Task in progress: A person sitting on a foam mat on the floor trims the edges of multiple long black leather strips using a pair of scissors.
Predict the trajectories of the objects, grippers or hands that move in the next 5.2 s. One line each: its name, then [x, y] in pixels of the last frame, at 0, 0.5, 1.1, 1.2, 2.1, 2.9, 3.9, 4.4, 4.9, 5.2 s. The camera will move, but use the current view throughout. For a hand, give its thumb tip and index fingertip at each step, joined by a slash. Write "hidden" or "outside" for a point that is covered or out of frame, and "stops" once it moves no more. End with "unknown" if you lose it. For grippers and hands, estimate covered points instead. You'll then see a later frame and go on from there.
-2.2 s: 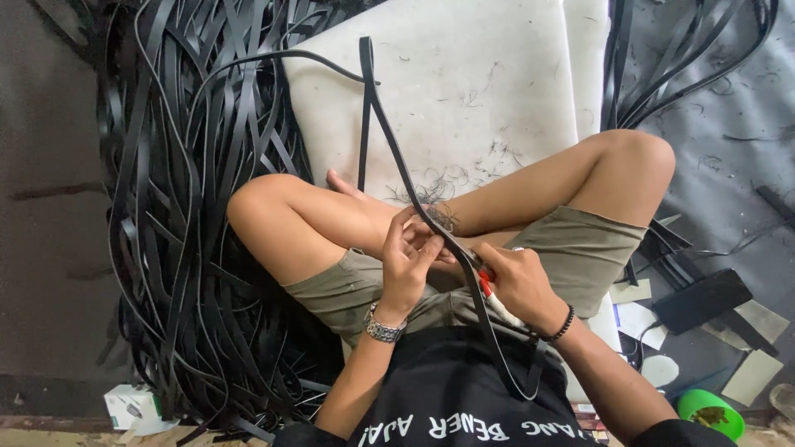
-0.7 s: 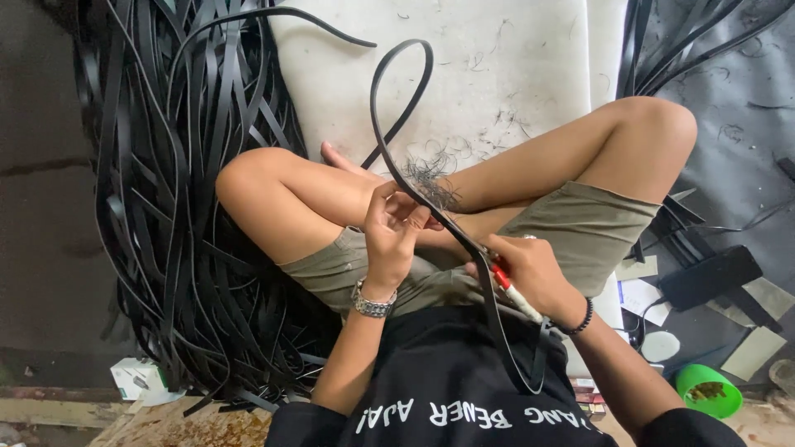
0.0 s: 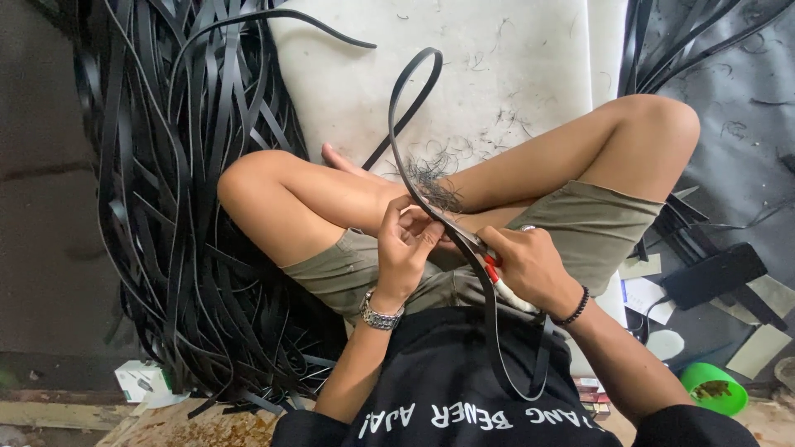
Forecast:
scissors with red and white handles: [487, 261] [487, 254] [504, 248] [498, 256] [491, 263] [482, 259] [479, 255] [485, 245] [500, 268] [515, 239]
left hand: [438, 223]/[422, 201] [446, 228]/[431, 203] [440, 226]/[428, 205] [441, 226]/[430, 204] [416, 202]/[400, 183] [428, 215]/[423, 193] [441, 218]/[432, 197] [440, 220]/[431, 202] [419, 198]/[415, 185] [420, 201]/[413, 191]
right hand: [483, 254]/[491, 253] [478, 252]/[493, 248] [476, 248]/[492, 258] [472, 255]/[489, 266] [481, 269]/[491, 258] [472, 255]/[484, 253] [462, 247]/[480, 249] [465, 240]/[485, 246] [472, 271]/[492, 279] [490, 246]/[505, 264]

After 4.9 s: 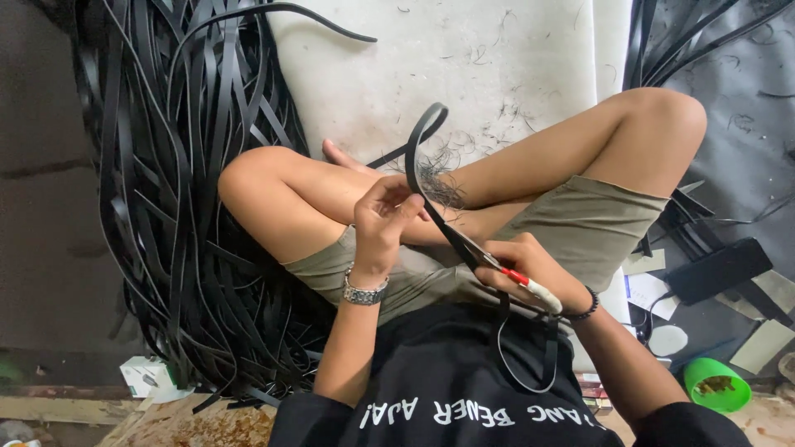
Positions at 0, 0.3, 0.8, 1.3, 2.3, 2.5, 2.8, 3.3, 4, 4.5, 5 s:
scissors with red and white handles: [503, 269] [518, 239] [476, 254] [479, 251] [490, 255] [503, 245] [486, 257] [479, 252] [481, 251] [490, 256] [491, 263]
long black leather strip: [442, 226] [442, 226] [444, 232] [451, 237] [458, 239] [459, 244] [460, 244] [460, 245] [467, 250] [483, 285] [476, 280]
left hand: [421, 198]/[417, 185] [422, 202]/[415, 192] [419, 202]/[411, 198] [428, 209]/[419, 203] [443, 215]/[442, 206] [432, 201]/[429, 188] [421, 200]/[403, 175] [431, 213]/[410, 184] [449, 223]/[431, 198] [435, 211]/[430, 193] [414, 200]/[400, 175]
right hand: [474, 272]/[494, 280] [493, 246]/[508, 265] [459, 249]/[467, 231] [465, 245]/[479, 240] [459, 250]/[481, 263] [475, 246]/[491, 267] [462, 254]/[471, 235] [467, 249]/[472, 235] [466, 245]/[470, 236] [463, 252]/[477, 259] [474, 259]/[482, 253]

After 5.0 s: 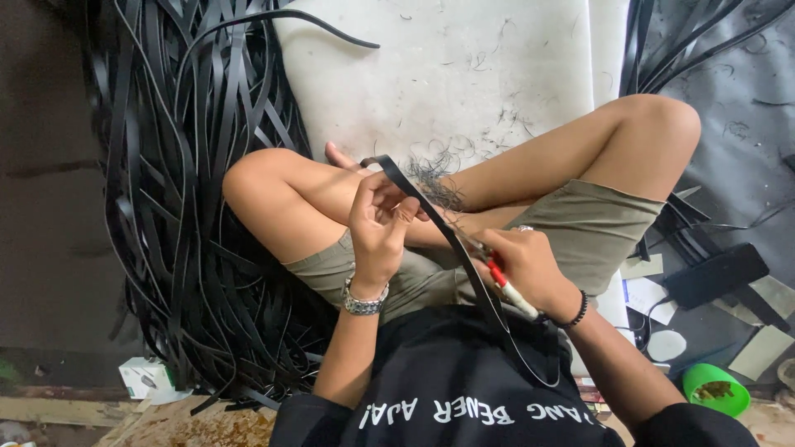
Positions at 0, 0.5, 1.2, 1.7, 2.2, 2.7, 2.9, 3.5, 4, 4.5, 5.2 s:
scissors with red and white handles: [491, 263] [483, 258] [480, 254] [483, 257] [484, 257] [484, 252] [485, 251] [494, 241] [501, 241] [478, 251] [480, 249]
left hand: [414, 199]/[401, 175] [432, 212]/[407, 178] [438, 221]/[414, 189] [427, 205]/[415, 173] [422, 201]/[399, 166] [442, 216]/[416, 175] [451, 222]/[426, 179] [454, 225]/[432, 182] [410, 194]/[383, 149] [428, 205]/[400, 159] [446, 222]/[421, 173]
right hand: [474, 259]/[482, 253] [465, 252]/[473, 243] [467, 246]/[478, 243] [460, 252]/[476, 256] [467, 252]/[481, 246] [476, 247]/[478, 241] [472, 246]/[476, 238] [472, 237]/[479, 236] [470, 239]/[482, 254] [472, 243]/[476, 237] [470, 239]/[477, 237]

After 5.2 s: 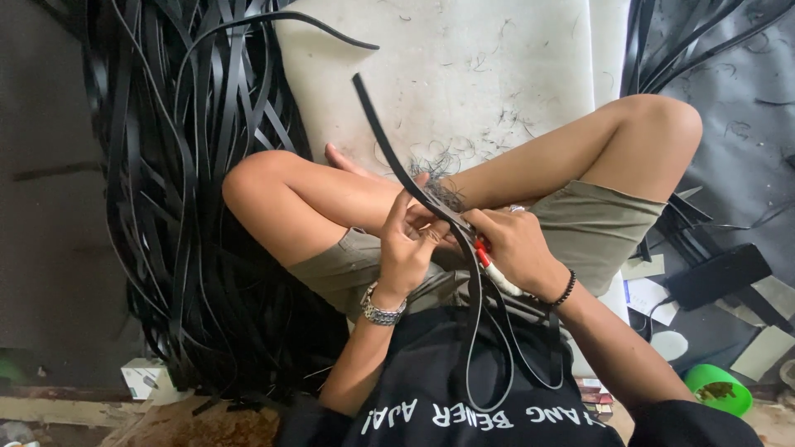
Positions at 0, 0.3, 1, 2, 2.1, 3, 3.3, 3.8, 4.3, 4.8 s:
long black leather strip: [476, 281] [476, 281] [474, 285] [478, 285] [480, 285] [483, 295] [481, 290] [491, 296] stops
left hand: [445, 221]/[419, 172] [452, 225]/[427, 175] [439, 213]/[426, 176] [434, 216]/[411, 173] [436, 217]/[415, 175] [422, 201]/[407, 170] [409, 201]/[388, 169] [432, 213]/[410, 176] [442, 218]/[425, 183] [416, 200]/[394, 167]
right hand: [469, 239]/[476, 237] [465, 244]/[477, 238] [464, 248]/[469, 250] [473, 244]/[474, 237] [475, 238]/[474, 235] [463, 251]/[475, 257] [479, 252]/[492, 248] [474, 241]/[466, 229] [473, 241]/[471, 231] [460, 248]/[474, 257]

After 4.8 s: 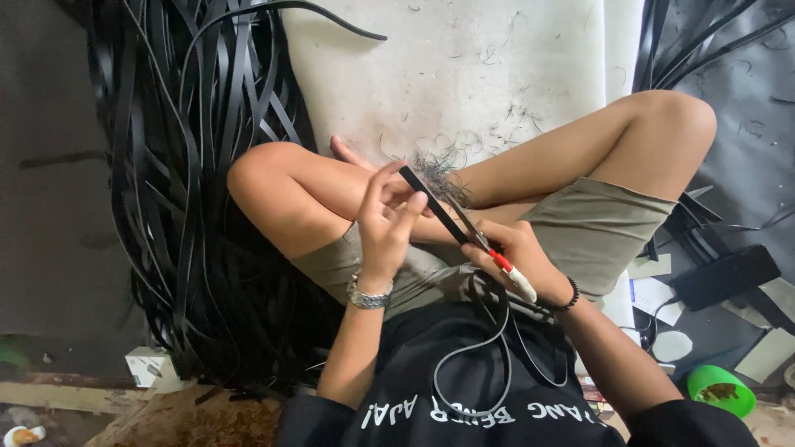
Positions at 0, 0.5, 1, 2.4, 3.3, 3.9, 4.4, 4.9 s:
scissors with red and white handles: [492, 252] [486, 256] [478, 248] [505, 220] [535, 216] [535, 216] [535, 216] [544, 243]
long black leather strip: [499, 299] [492, 299] [497, 301] [502, 292] [422, 298] [500, 206] [459, 137] [455, 160]
left hand: [422, 196]/[401, 162] [422, 198]/[398, 168] [432, 208]/[413, 176] [437, 207]/[420, 170] [345, 160]/[330, 160] [337, 228]/[330, 231] [420, 251]/[417, 229] [469, 296]/[462, 271]
right hand: [466, 246]/[480, 255] [470, 252]/[483, 245] [469, 240]/[470, 229] [497, 220]/[507, 203] [509, 359]/[491, 335] [588, 180]/[584, 176] [489, 114]/[501, 94] [549, 259]/[555, 216]

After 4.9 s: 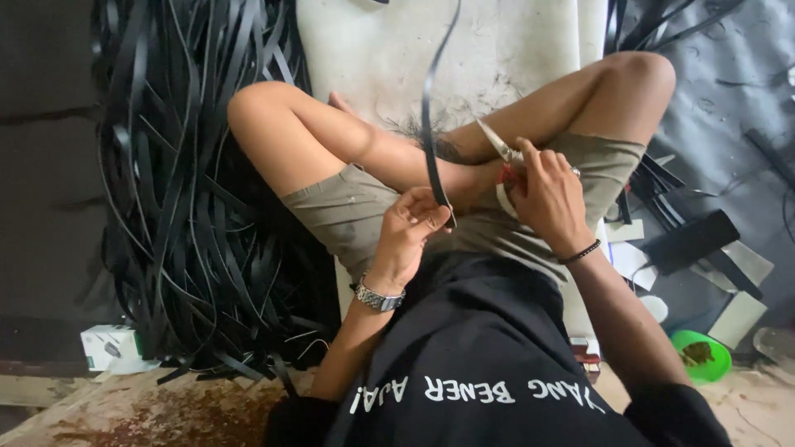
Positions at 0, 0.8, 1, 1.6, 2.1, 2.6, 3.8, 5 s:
scissors with red and white handles: [512, 168] [488, 279] [488, 280] [486, 283] [500, 280] [509, 293] [490, 284] [492, 280]
long black leather strip: [431, 75] [409, 113] [417, 117] [421, 125] [419, 126] [392, 115] [401, 115] [412, 119]
left hand: [446, 212]/[438, 194] [444, 239]/[423, 208] [444, 245]/[422, 211] [449, 256]/[429, 226] [460, 258]/[442, 228] [427, 227]/[410, 201] [433, 236]/[413, 216] [450, 249]/[428, 222]
right hand: [517, 191]/[520, 143] [466, 274]/[475, 254] [474, 274]/[480, 261] [470, 275]/[479, 267] [474, 275]/[481, 271] [493, 285]/[494, 272] [471, 282]/[475, 261] [488, 275]/[485, 262]

